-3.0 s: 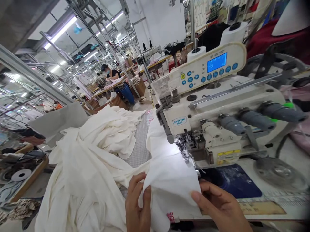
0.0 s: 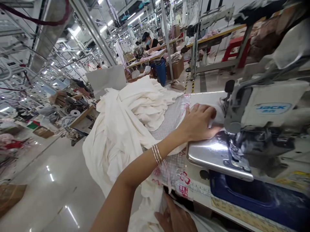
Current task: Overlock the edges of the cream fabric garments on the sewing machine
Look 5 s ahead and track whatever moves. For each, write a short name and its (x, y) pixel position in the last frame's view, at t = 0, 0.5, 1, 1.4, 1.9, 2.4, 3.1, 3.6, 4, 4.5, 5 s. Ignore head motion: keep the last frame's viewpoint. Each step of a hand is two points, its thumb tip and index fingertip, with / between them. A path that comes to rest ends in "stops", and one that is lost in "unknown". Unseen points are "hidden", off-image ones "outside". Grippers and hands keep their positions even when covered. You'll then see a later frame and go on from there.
cream fabric garment piece: (206, 106) (189, 116) stops
cream fabric garment piece: (153, 197) (170, 207) (198, 203) (175, 180) (186, 192) (215, 230) (191, 190) (171, 218) (215, 221) (198, 205) outside
left hand: (223, 126)/(216, 121) (213, 187)/(213, 170) (195, 172)/(186, 182) (157, 150)/(155, 162) outside/(201, 216) (201, 196)/(208, 203) (164, 181)/(169, 172) (162, 151)/(162, 152) (282, 186)/(293, 200) (173, 201)/(181, 220) outside
right hand: (162, 212)/(162, 195) (192, 202)/(186, 199) (214, 182)/(213, 200) (239, 195)/(241, 208) (232, 190)/(232, 206) (244, 198)/(237, 211) (249, 180)/(249, 192) unknown

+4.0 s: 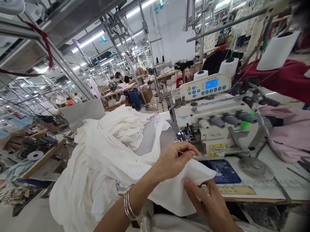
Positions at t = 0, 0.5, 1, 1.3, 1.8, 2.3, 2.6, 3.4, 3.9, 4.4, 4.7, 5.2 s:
cream fabric garment piece: (177, 187) (166, 180) (187, 193) (181, 184) (176, 170) (168, 159) (162, 161) (174, 173) (172, 163) (169, 158) (172, 158) (173, 164)
left hand: (194, 151)/(200, 157) (158, 198)/(163, 204) (192, 176)/(178, 186) (186, 155)/(182, 161) (170, 145)/(169, 148) (183, 157)/(187, 148) (185, 157)/(189, 149) (156, 168)/(158, 169) (157, 153)/(157, 161) (157, 133)/(155, 142) (157, 142)/(153, 136) (152, 171)/(155, 174)

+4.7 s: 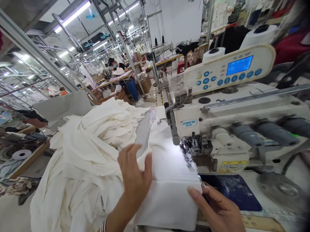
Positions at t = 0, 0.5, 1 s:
left hand: (148, 155)/(143, 147) (141, 193)/(145, 199) (140, 177)/(143, 187)
right hand: (190, 189)/(191, 196) (187, 203)/(190, 216) (187, 197)/(187, 207)

